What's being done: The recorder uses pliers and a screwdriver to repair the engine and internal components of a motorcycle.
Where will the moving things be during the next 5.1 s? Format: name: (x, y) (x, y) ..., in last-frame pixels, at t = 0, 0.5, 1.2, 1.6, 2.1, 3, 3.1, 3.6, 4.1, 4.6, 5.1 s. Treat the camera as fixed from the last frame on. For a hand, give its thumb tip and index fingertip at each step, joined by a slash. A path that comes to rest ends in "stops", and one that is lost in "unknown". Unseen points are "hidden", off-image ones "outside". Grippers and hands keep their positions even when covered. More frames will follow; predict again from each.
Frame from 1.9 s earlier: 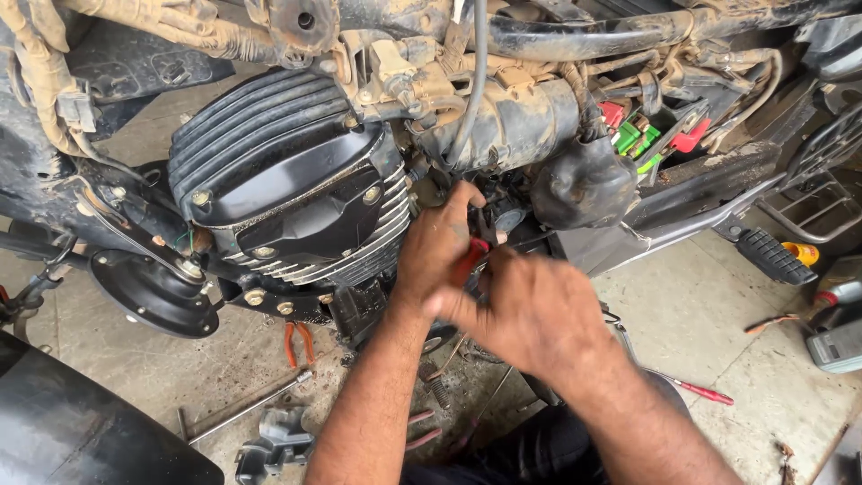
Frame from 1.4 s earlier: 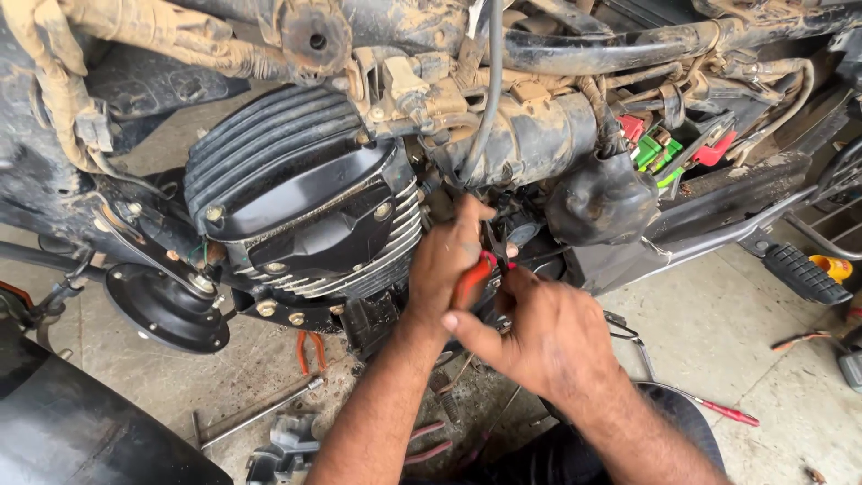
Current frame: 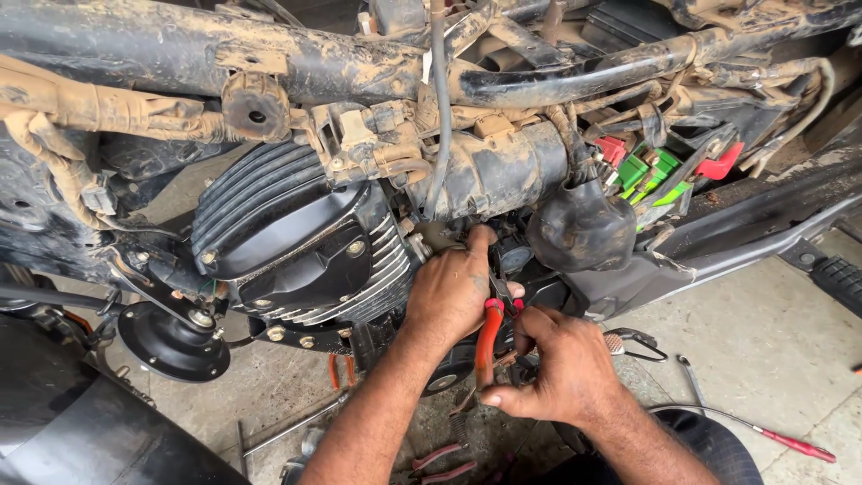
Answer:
red-handled long-nose pliers: (502, 306) (508, 308) (512, 310) (516, 307) (513, 300) (494, 287) (500, 292) (515, 308) (522, 325) (580, 309) (569, 274)
left hand: (520, 286)/(481, 237) (491, 295)/(485, 235) (487, 294)/(484, 236) (500, 292)/(486, 236) (500, 295)/(483, 232) (497, 289)/(483, 230) (506, 289)/(482, 231) (497, 292)/(485, 238) (491, 294)/(485, 240) (523, 275)/(509, 228) (539, 268)/(505, 232)
right hand: (483, 399)/(529, 349) (500, 403)/(545, 350) (522, 383)/(553, 347) (467, 392)/(538, 321) (482, 370)/(535, 324) (466, 325)/(521, 317) (475, 335)/(519, 320) (496, 371)/(533, 335) (509, 384)/(533, 355) (621, 352)/(568, 338) (600, 288)/(566, 277)

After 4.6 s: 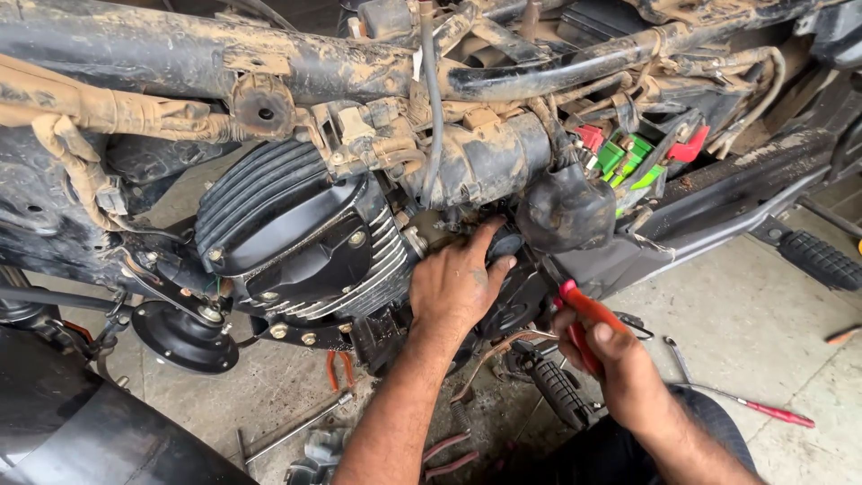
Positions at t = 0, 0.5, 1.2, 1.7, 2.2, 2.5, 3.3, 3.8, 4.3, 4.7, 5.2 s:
red-handled long-nose pliers: (567, 291) (555, 260) (560, 249) (565, 240) (550, 254) (562, 286) (539, 330) (539, 327) (528, 326) (574, 349) (591, 368)
left hand: (512, 262)/(496, 218) (527, 255)/(493, 223) (520, 262)/(502, 216) (519, 262)/(501, 216) (510, 260)/(505, 216) (483, 243)/(466, 217) (492, 360)/(490, 320) (444, 397)/(480, 331) (442, 409)/(488, 332) (497, 439)/(517, 352) (590, 465)/(574, 377)
right hand: (607, 327)/(557, 320) (584, 269)/(552, 264) (589, 240)/(554, 270) (593, 232)/(561, 256) (576, 271)/(541, 256) (586, 321)/(554, 291) (537, 400)/(559, 341) (534, 406)/(553, 352) (515, 396)/(538, 342) (582, 438)/(582, 362) (626, 446)/(587, 388)

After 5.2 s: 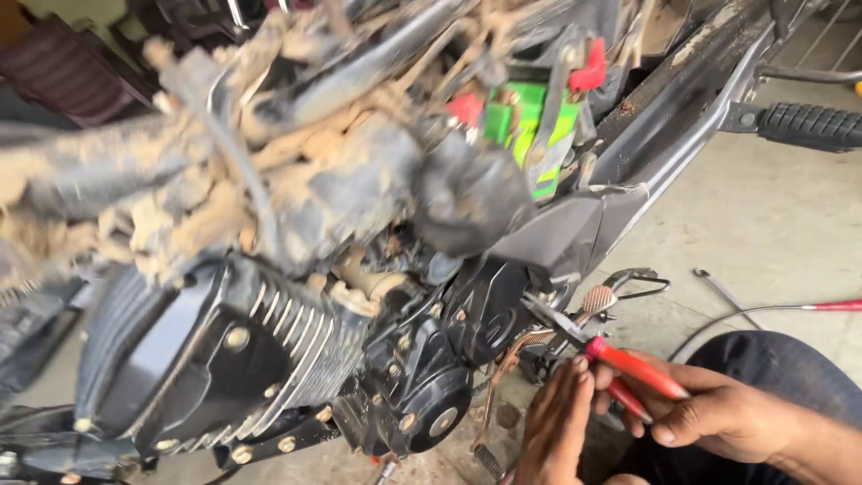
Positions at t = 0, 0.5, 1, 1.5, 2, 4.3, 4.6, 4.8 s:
red-handled long-nose pliers: (597, 350) (566, 289) (574, 269) (554, 268) (554, 262) hidden hidden hidden
left hand: (628, 478)/(575, 372) (468, 268)/(452, 240) (466, 274)/(440, 246) (467, 264)/(452, 239) (467, 264)/(449, 231) (461, 258)/(424, 235) (453, 258)/(418, 228) (448, 262)/(410, 238)
right hand: (667, 431)/(603, 373) (590, 371)/(576, 324) (577, 332)/(579, 300) (563, 343)/(557, 293) (561, 340)/(562, 297) unknown

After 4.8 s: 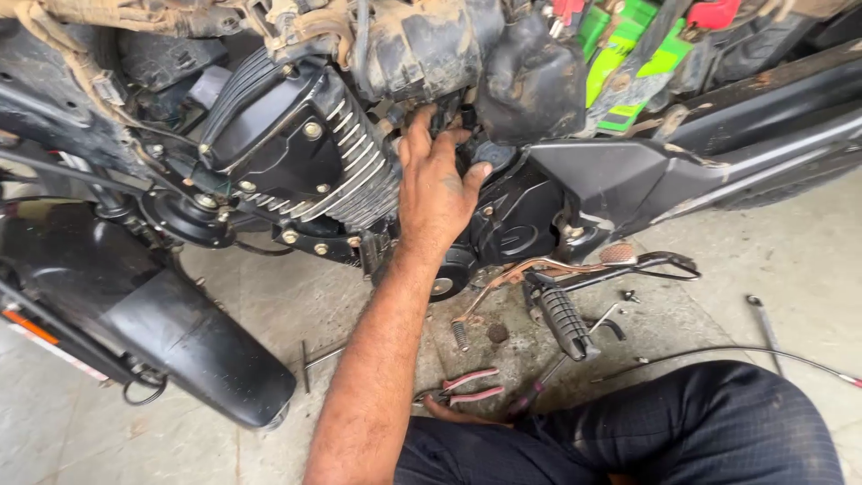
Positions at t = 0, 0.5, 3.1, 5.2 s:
long screwdriver with purple and black handle: (563, 356) (563, 356) (833, 376) (834, 224)
left hand: (489, 173)/(465, 136) (479, 178)/(470, 176) (569, 415)/(543, 383) (520, 165)/(487, 138)
right hand: (776, 436)/(778, 416) outside outside outside

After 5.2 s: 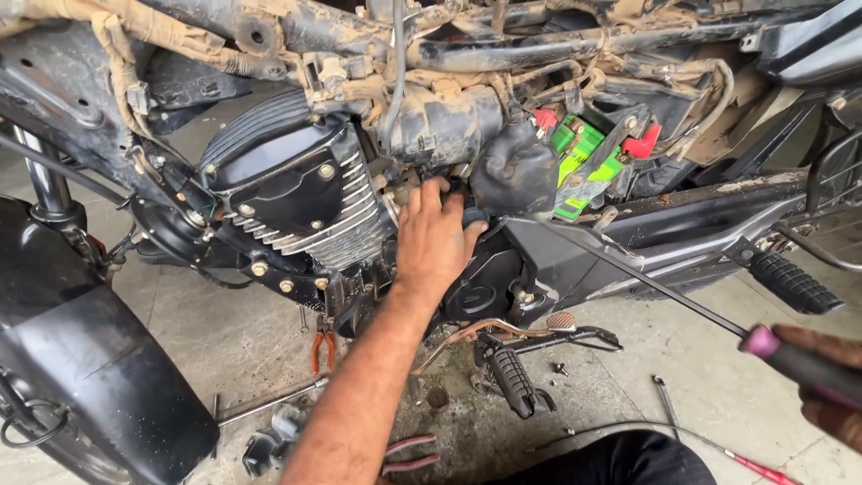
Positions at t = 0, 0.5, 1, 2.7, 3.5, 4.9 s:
long screwdriver with purple and black handle: (707, 314) (692, 294) (670, 266) hidden (776, 365) (314, 8)

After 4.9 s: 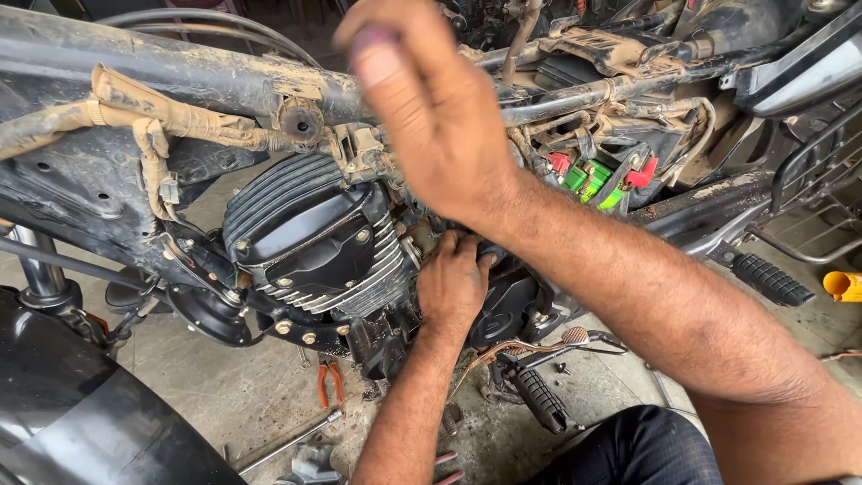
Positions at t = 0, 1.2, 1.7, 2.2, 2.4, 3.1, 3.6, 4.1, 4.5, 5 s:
long screwdriver with purple and black handle: (411, 115) (290, 240) (307, 173) (292, 241) (351, 217) (296, 225) (344, 178) (333, 181) (304, 224) (306, 207)
left hand: (494, 261)/(475, 240) (490, 257)/(470, 236) (493, 258)/(472, 240) (483, 264)/(475, 248) (490, 262)/(476, 249) (474, 240)/(472, 236) (486, 234)/(477, 241) stops
right hand: (377, 66)/(361, 41) (252, 270)/(226, 249) (248, 189)/(215, 157) (254, 267)/(230, 235) (299, 228)/(281, 183) (223, 232)/(208, 189) (266, 120)/(275, 132) (253, 150)/(261, 146) (218, 224)/(226, 218) (225, 187)/(216, 183)

